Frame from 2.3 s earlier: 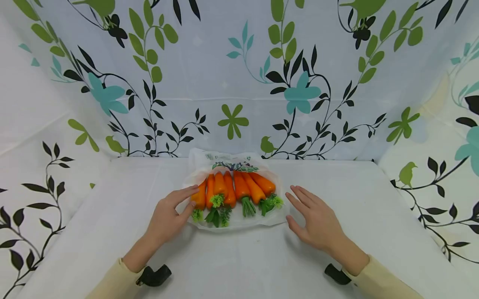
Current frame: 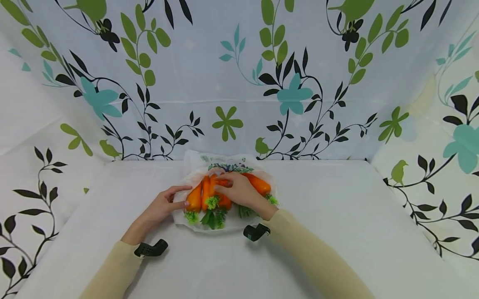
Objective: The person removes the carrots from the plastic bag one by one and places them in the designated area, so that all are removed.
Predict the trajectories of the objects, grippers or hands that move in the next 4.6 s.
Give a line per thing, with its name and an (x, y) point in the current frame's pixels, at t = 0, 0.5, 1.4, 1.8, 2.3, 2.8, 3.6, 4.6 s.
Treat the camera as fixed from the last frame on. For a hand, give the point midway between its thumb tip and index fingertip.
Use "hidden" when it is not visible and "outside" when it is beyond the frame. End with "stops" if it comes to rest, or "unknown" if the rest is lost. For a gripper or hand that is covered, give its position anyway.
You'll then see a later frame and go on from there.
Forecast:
orange carrot with light green leaves: (213, 186) (214, 185) (213, 188) (213, 188) (219, 190) (234, 191) (261, 186) (290, 186)
right hand: (211, 184) (208, 189) (205, 194) (206, 195) (214, 196) (232, 199) (259, 194) (287, 193)

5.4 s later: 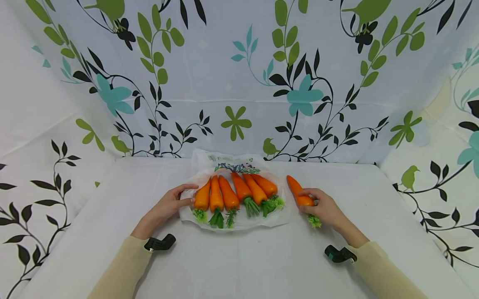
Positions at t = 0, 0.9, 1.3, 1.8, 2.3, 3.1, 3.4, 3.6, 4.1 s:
right hand: (295, 201) (300, 192) (295, 186) (279, 182) (267, 184) (261, 190) (260, 192) stops

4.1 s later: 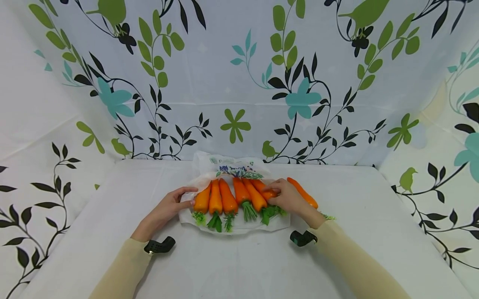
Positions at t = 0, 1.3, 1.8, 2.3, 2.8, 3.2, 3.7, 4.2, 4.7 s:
orange carrot with frilly green leaves: (264, 189) (273, 190) (285, 193) (301, 197) (316, 192) (317, 192) (313, 195) (313, 196) (309, 197)
right hand: (262, 196) (275, 196) (292, 201) (305, 204) (317, 197) (319, 198) (315, 200) stops

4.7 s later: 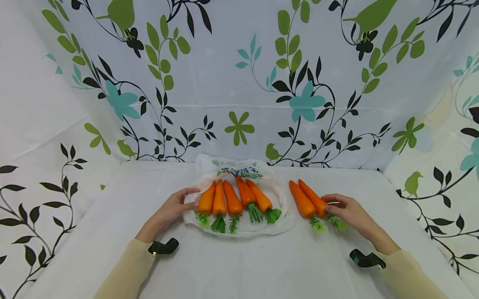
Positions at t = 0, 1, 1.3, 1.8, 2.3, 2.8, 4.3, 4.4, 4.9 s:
right hand: (318, 201) (317, 195) (310, 192) (294, 193) (277, 194) (266, 198) (255, 206) stops

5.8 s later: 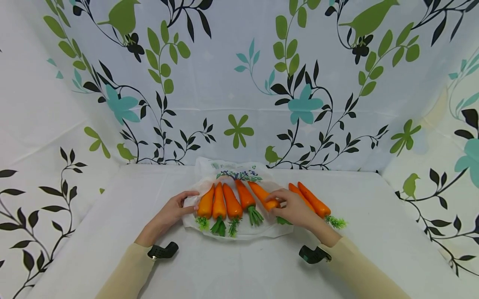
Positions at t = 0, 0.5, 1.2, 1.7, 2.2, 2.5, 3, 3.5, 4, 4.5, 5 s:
orange carrot with broad green leaves: (264, 197) (274, 197) (291, 195) (305, 194) (318, 193) (324, 194) (328, 197) (327, 202) (327, 204) stops
right hand: (263, 206) (274, 207) (294, 205) (306, 203) (319, 200) (324, 201) (328, 203) (328, 207) (328, 208) (327, 199) (310, 194)

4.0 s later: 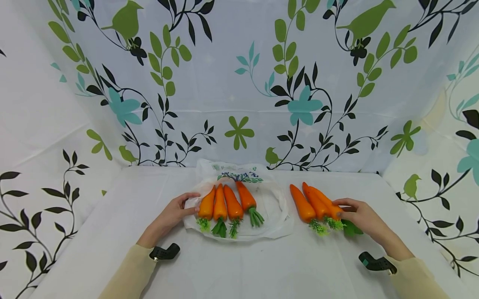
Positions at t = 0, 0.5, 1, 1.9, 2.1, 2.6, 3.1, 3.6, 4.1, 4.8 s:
right hand: (329, 208) (327, 200) (310, 194) (265, 198) (257, 199) (245, 201) (242, 203) (242, 202) (243, 201) (246, 197)

